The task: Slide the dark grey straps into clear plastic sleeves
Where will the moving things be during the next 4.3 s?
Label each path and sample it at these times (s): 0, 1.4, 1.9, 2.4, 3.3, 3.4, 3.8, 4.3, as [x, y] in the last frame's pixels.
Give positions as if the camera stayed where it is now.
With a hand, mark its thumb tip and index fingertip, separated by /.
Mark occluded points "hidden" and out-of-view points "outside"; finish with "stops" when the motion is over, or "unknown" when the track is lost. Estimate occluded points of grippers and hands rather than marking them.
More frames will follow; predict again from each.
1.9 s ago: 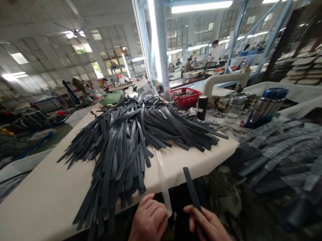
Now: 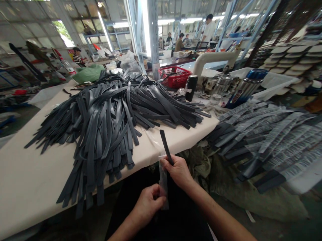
dark grey strap: [168, 154] [218, 226] outside [234, 229] [218, 205] [215, 204] [215, 203] [215, 210]
clear plastic sleeve: [163, 175] [187, 175] [208, 177] [225, 204] [210, 188] [205, 183] [206, 185] [203, 186]
left hand: [163, 199]/[165, 199] [210, 194]/[208, 198] outside [234, 214]/[236, 223] [214, 187]/[215, 193] [212, 185]/[212, 189] [212, 184]/[212, 189] [203, 179]/[204, 182]
right hand: [162, 159]/[162, 165] [217, 232]/outside unknown

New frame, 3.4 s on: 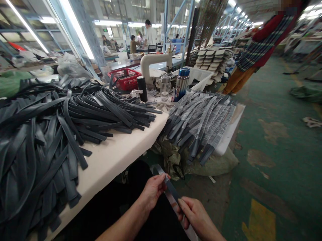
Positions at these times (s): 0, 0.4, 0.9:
left hand: [168, 176]/[171, 179] [168, 176]/[171, 178] [162, 173]/[165, 175]
right hand: [175, 195]/[175, 209] [174, 193]/[174, 208] [179, 206]/[182, 223]

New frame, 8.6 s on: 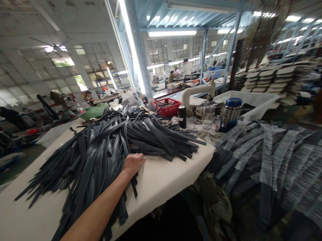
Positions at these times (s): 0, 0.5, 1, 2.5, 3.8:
dark grey strap: hidden hidden [185, 210] [161, 218] outside
clear plastic sleeve: hidden [143, 165] [143, 188] [154, 220] [165, 222]
left hand: [145, 159]/[142, 159] [141, 175]/[140, 178] [138, 221]/[138, 224] outside [173, 237]/outside

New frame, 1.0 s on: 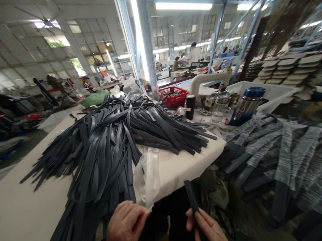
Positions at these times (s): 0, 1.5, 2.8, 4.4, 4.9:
dark grey strap: [194, 204] [170, 211] outside outside outside
clear plastic sleeve: [150, 181] [162, 213] [173, 215] [180, 207] outside
left hand: [146, 214]/[146, 218] outside [183, 231]/[186, 239] outside outside
right hand: [194, 210]/[184, 216] [164, 224]/[171, 237] outside unknown

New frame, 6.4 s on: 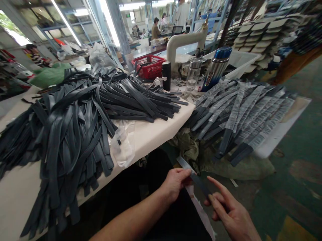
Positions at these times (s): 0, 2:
dark grey strap: [200, 185] [202, 204]
clear plastic sleeve: [187, 167] [200, 200]
left hand: [194, 171]/[195, 176] [194, 165]/[196, 165]
right hand: [208, 193]/[207, 177] [230, 222]/[230, 230]

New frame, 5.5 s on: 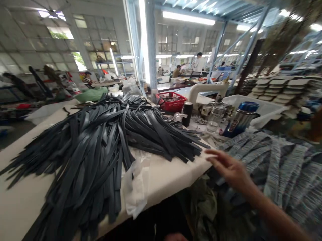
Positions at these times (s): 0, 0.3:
right hand: [210, 159]/[206, 153] [153, 202]/[144, 196]

